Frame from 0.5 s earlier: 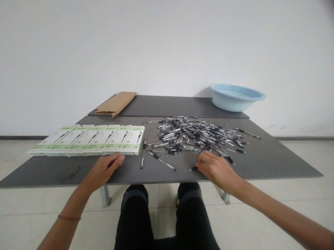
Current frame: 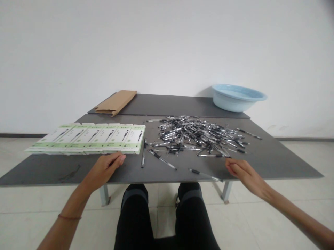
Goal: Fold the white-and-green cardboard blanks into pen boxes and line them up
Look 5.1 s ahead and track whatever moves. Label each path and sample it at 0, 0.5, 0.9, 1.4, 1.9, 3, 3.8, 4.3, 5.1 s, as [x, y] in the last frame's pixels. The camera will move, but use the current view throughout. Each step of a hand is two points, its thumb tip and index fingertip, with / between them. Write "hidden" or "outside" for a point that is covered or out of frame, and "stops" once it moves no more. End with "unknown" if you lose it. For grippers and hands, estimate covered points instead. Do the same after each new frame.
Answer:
clear pen barrel with black grip: [205, 175] [205, 175] [201, 164] stops
right hand: [228, 163]/[232, 175] [205, 177]/[203, 173] [201, 165]/[196, 165] [228, 163]/[237, 172] [231, 164]/[241, 172] [231, 164]/[240, 172] stops

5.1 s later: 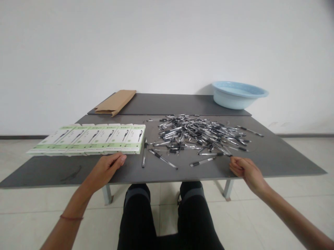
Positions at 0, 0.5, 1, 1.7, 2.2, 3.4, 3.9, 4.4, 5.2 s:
clear pen barrel with black grip: [202, 162] [202, 162] [202, 162] [202, 162] [202, 162] [239, 181] [253, 191] [253, 190] [209, 166]
left hand: [126, 158]/[118, 168] [126, 158]/[118, 168] [125, 158]/[117, 168] [125, 158]/[118, 168] [125, 158]/[118, 168] [170, 164]/[165, 166] [184, 152]/[178, 150] [202, 151]/[198, 154] [195, 175]/[185, 187]
right hand: [231, 160]/[241, 170] [232, 162]/[241, 171] [225, 162]/[230, 170] [222, 162]/[227, 168] [209, 163]/[203, 159] [253, 188]/[246, 190] [265, 200]/[260, 203] [265, 198]/[258, 199] [216, 166]/[210, 160]

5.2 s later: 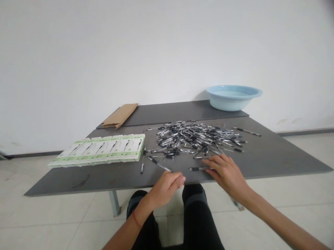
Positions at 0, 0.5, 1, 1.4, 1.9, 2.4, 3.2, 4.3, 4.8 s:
clear pen barrel with black grip: [202, 169] [204, 168] [204, 168] [204, 168] [204, 168] [206, 166] [241, 172] [223, 180] [222, 182]
left hand: [184, 178]/[177, 190] [183, 178]/[176, 191] [183, 179]/[176, 191] [184, 179]/[176, 191] [184, 180]/[176, 192] [190, 167]/[187, 176] [187, 155]/[189, 157] [143, 210]/[156, 194] [146, 202]/[157, 190]
right hand: [208, 168]/[203, 163] [224, 167]/[231, 177] [206, 171]/[200, 165] [216, 165]/[212, 164] [226, 164]/[228, 169] [210, 166]/[210, 172] [249, 174]/[243, 173] [231, 184]/[224, 182] [228, 185]/[221, 184]

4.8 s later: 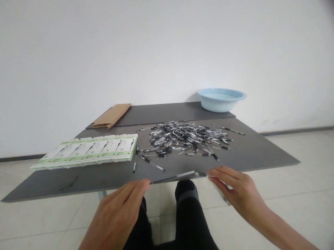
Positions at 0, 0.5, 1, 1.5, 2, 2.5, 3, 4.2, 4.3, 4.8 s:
clear pen barrel with black grip: [209, 176] [207, 173] [203, 179] [203, 179] [197, 179] [196, 180] [194, 181] [198, 163] stops
thin black ink refill: [171, 178] [155, 177] [168, 182] [166, 180] [172, 183] [190, 180] [189, 181] [182, 155] stops
left hand: [137, 195]/[149, 185] [115, 202]/[128, 188] [128, 201]/[145, 190] [124, 201]/[142, 188] [149, 190]/[157, 189] [175, 182]/[177, 185] [172, 182]/[173, 183] [182, 166]/[180, 166] [187, 171]/[184, 176] [184, 174]/[179, 183]
right hand: [213, 177]/[208, 177] [210, 175]/[205, 175] [206, 179]/[200, 178] [205, 178]/[198, 178] [204, 179]/[196, 181] [201, 182]/[194, 183] [200, 179]/[194, 181] [204, 163]/[199, 161] [208, 164]/[204, 164] [214, 163]/[222, 173]

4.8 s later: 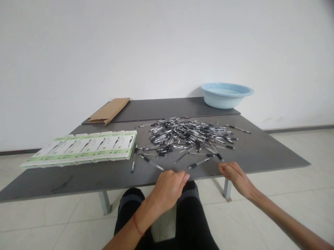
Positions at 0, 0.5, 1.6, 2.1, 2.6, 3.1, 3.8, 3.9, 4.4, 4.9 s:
right hand: [220, 166]/[228, 176] [219, 165]/[227, 174] [210, 164]/[218, 173] [208, 165]/[216, 172] stops

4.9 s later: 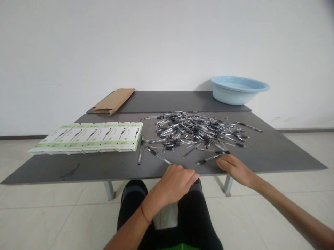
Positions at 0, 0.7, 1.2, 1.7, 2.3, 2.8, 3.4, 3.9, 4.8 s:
clear pen barrel with black grip: [208, 160] [208, 160] [208, 160] [208, 160] [209, 158] [230, 165] [224, 163] [243, 161] [230, 183]
clear pen with black grip: [209, 151] [209, 151] [209, 151] [209, 151] [214, 156] [219, 163] [217, 162] [222, 154] [222, 154]
thin black ink refill: [191, 151] [191, 151] [191, 151] [191, 151] [194, 146] [190, 152] [175, 170] [178, 173] [199, 187]
left hand: [197, 176]/[189, 184] [197, 176]/[189, 183] [197, 176]/[188, 183] [197, 176]/[188, 183] [187, 152]/[186, 156] [169, 162]/[171, 162] [152, 182]/[156, 185] [150, 184]/[157, 184] [165, 205]/[176, 197]
right hand: [217, 162]/[227, 169] [217, 162]/[227, 170] [218, 163]/[228, 170] [217, 163]/[227, 170] [205, 161]/[206, 164] [227, 162]/[221, 160] [217, 162]/[215, 162] [239, 157]/[237, 154] [223, 181]/[218, 182]

